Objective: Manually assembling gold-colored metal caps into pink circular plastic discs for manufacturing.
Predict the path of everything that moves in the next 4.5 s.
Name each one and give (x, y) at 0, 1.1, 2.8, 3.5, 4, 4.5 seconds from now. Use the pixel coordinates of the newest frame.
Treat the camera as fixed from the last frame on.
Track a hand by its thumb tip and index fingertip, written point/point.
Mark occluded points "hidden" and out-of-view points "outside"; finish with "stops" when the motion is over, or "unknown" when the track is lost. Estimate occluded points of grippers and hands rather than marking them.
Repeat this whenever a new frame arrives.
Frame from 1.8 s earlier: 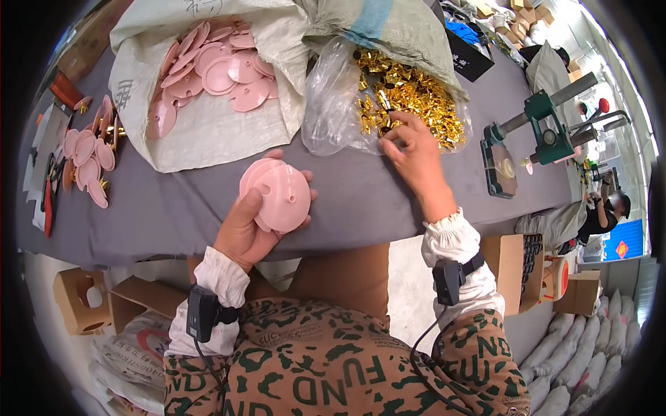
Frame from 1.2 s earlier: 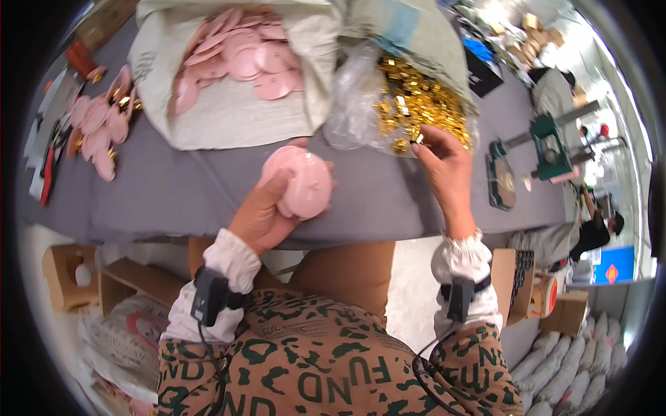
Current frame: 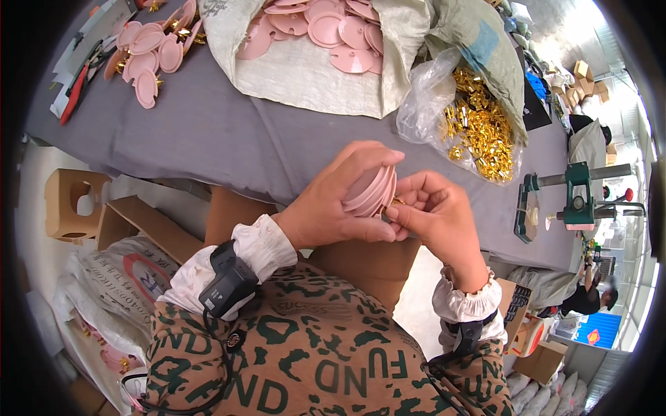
stack of pink plastic discs: (373, 190) (369, 169) (222, 61) (385, 165) (397, 156) outside
gold metal cap: hidden hidden (471, 145) (418, 175) (397, 187) (232, 9)
left hand: (386, 239)/(396, 156) (340, 119)/(376, 130) (194, 21)/(231, 12) (364, 122)/(399, 135) (390, 143)/(404, 143) (230, 12)/outside
right hand: (390, 208)/(392, 191) (449, 169)/(453, 159) (467, 159)/(471, 148) (429, 174)/(426, 166) (402, 189)/(401, 182) (428, 188)/(434, 166)

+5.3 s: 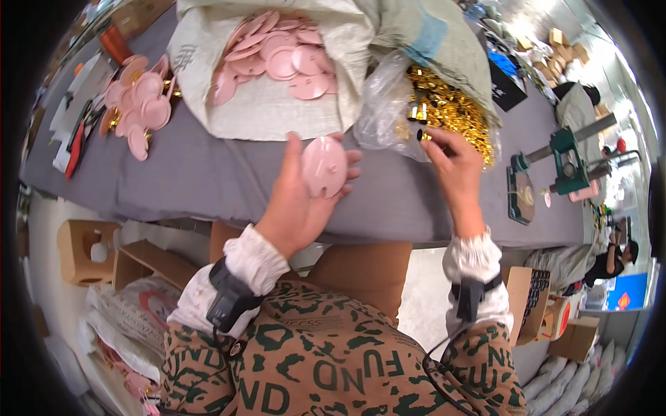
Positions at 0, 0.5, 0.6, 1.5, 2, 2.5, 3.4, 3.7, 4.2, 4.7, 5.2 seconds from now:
stack of pink plastic discs: (324, 166) (347, 160) (348, 163) hidden hidden hidden hidden hidden hidden hidden hidden
gold metal cap: (424, 135) (357, 177) (360, 181) hidden hidden hidden hidden hidden hidden hidden hidden
pink plastic disc: hidden hidden hidden hidden hidden (253, 127) (222, 171) (223, 172) (255, 169) (281, 152) (309, 147)
pink plastic disc: hidden hidden hidden hidden hidden hidden hidden hidden hidden (222, 146) (248, 144)
stack of pink plastic discs: hidden hidden hidden hidden hidden hidden (268, 112) (253, 126) (327, 140) (336, 135) (339, 125)
left hand: (294, 134)/(340, 137) (329, 153)/(354, 146) (336, 166)/(351, 147) (257, 64)/(249, 41) (277, 105)/(277, 93) (242, 111)/(253, 100) (193, 157)/(219, 140) (191, 159)/(219, 139) (233, 147)/(258, 133) (220, 121)/(227, 110) (311, 172)/(307, 137)
right hand: (425, 147)/(428, 136) (358, 192)/(355, 181) (354, 195)/(352, 183) (285, 79)/(285, 51) (301, 115)/(300, 98) (311, 103)/(315, 96) (262, 135)/(261, 100) (259, 143)/(255, 108) (318, 159)/(328, 115) (328, 152)/(342, 112) (326, 143)/(344, 106)

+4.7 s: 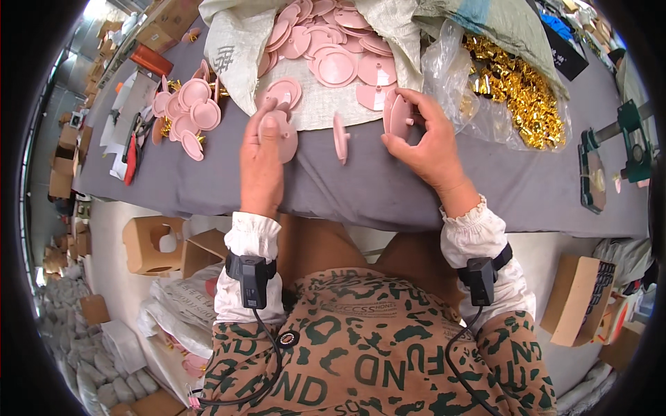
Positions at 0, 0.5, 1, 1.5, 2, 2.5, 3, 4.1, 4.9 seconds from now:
pink plastic disc: (340, 138) (370, 131) (187, 117) hidden hidden hidden hidden hidden hidden
pink plastic disc: (279, 137) (306, 133) (306, 133) (312, 130) (331, 154) hidden hidden hidden hidden
stack of pink plastic discs: (398, 116) (399, 105) (407, 114) (404, 111) (354, 148) (297, 166) (255, 163) (364, 160) (411, 174)
left hand: (270, 115)/(278, 101) (375, 157)/(367, 120) (180, 125)/(181, 119) (304, 129)/(295, 105) (312, 136)/(321, 125) (271, 151)/(297, 131) (244, 168)/(250, 134) (353, 174)/(358, 124) (351, 165)/(414, 155)
right hand: (390, 135)/(401, 91) (388, 126)/(402, 84) (401, 136)/(413, 92) (393, 132)/(408, 90) (356, 172)/(347, 122) (303, 199)/(279, 148) (299, 102)/(293, 68) (392, 162)/(389, 128) (406, 216)/(422, 112)

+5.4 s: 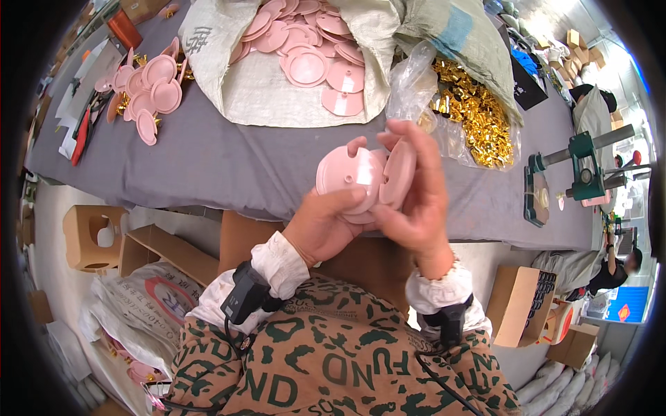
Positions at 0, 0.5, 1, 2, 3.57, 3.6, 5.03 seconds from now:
stack of pink plastic discs: (362, 183) (358, 213) (367, 189) (350, 187) (368, 181) (366, 182) hidden
left hand: (363, 187)/(364, 145) (348, 221)/(356, 160) (361, 181)/(369, 163) (335, 176)/(357, 154) (393, 197)/(386, 153) (393, 200)/(385, 154) (110, 65)/(99, 58)
right hand: (375, 205)/(408, 124) (336, 245)/(344, 179) (357, 211)/(375, 148) (419, 127)/(418, 123) (415, 181)/(408, 173) (415, 182)/(409, 173) (423, 186)/(420, 175)

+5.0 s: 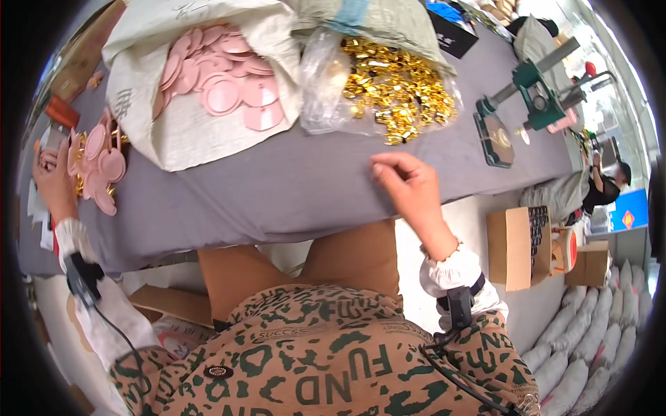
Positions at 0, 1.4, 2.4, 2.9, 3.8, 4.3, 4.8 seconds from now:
stack of pink plastic discs: hidden (176, 161) (330, 185) (322, 192) (313, 213) (295, 218) (92, 146)
gold metal cap: hidden (201, 137) (368, 174) (359, 182) (354, 201) (331, 213) hidden
left hand: (63, 146)/(53, 142) (189, 162)/(176, 140) (310, 163)/(330, 148) (353, 210)/(329, 169) (351, 248)/(320, 188) (325, 241)/(299, 207) (77, 141)/(93, 131)
right hand: (374, 171)/(369, 161) (353, 184)/(354, 162) (375, 180)/(380, 159) (363, 191)/(361, 175) (359, 211)/(358, 192) (327, 203)/(320, 191) (339, 157)/(336, 147)

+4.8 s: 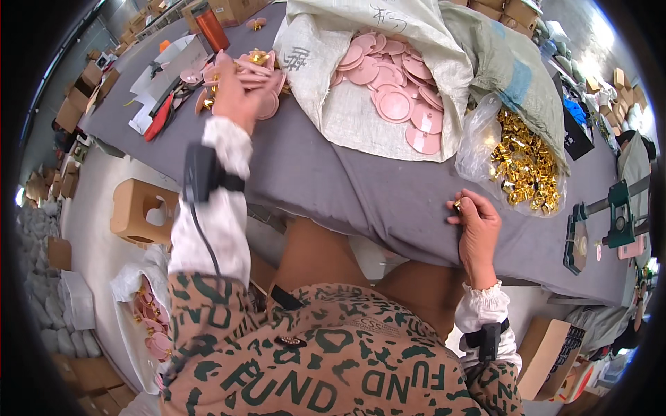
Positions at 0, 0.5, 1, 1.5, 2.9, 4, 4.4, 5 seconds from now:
stack of pink plastic discs: (253, 75) (420, 210) (427, 207) hidden hidden hidden hidden hidden
gold metal cap: (459, 206) (453, 208) (444, 224) (255, 69) hidden hidden hidden hidden
handful of pink plastic discs: hidden hidden hidden hidden hidden (387, 114) (427, 110) (358, 128)
left hand: (241, 61)/(258, 64) (391, 160)/(429, 177) (429, 201)/(442, 195) (251, 68)/(248, 57) (412, 213)/(403, 171) (391, 131)/(393, 99) (426, 133)/(426, 94) (385, 146)/(368, 110)
right hand: (462, 200)/(461, 191) (445, 221)/(455, 203) (436, 235)/(443, 228) (467, 208)/(472, 194) (404, 217)/(405, 199) (426, 115)/(440, 104) (437, 116)/(441, 105) (446, 103)/(449, 100)

